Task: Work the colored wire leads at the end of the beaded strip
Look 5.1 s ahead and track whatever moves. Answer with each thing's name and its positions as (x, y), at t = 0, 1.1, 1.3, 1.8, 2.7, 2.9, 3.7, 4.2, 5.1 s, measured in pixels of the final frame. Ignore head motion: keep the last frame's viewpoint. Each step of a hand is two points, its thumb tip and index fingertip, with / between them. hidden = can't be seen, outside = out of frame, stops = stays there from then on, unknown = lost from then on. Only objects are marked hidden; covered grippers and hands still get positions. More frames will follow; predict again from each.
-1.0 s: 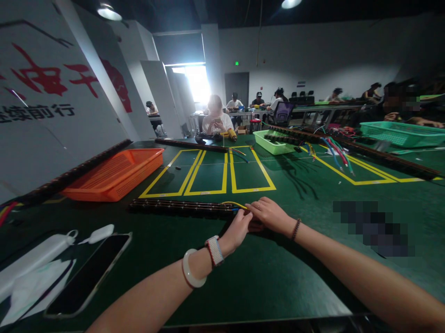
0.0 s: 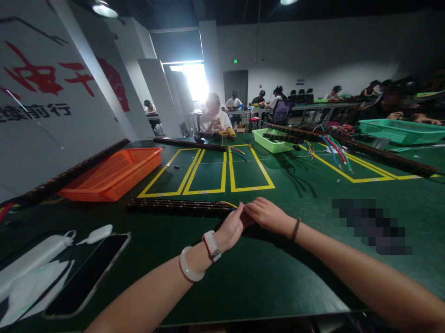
bunch of colored wire leads: (235, 206) (243, 210) (245, 208) (249, 212) (248, 211) stops
right hand: (250, 215)/(244, 211) (253, 216)/(253, 215) (254, 209)/(254, 207) (256, 204)/(254, 205) (251, 210)/(254, 211) (252, 212)/(251, 210) (252, 218)/(254, 215) stops

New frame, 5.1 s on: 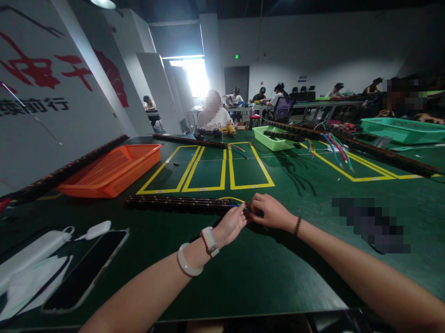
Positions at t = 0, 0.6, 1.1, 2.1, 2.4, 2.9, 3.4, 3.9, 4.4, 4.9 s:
right hand: (252, 215)/(255, 214) (251, 219)/(255, 215) (250, 221)/(255, 215) (249, 215)/(255, 213) (256, 195)/(260, 199) (250, 209)/(251, 211) (253, 204)/(249, 203) (253, 214)/(248, 212) (249, 227)/(253, 218) (247, 223)/(250, 212)

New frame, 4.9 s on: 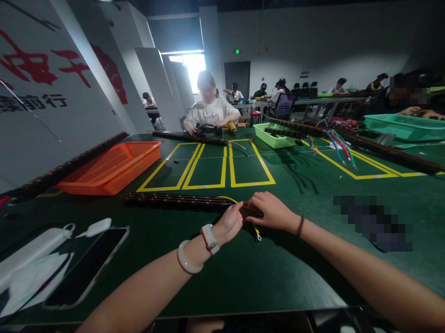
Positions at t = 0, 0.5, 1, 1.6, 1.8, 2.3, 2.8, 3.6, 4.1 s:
right hand: (248, 221)/(250, 210) (251, 212)/(247, 210) (250, 216)/(242, 210) (249, 217)/(245, 212) (249, 215)/(248, 211) (251, 207)/(249, 205) stops

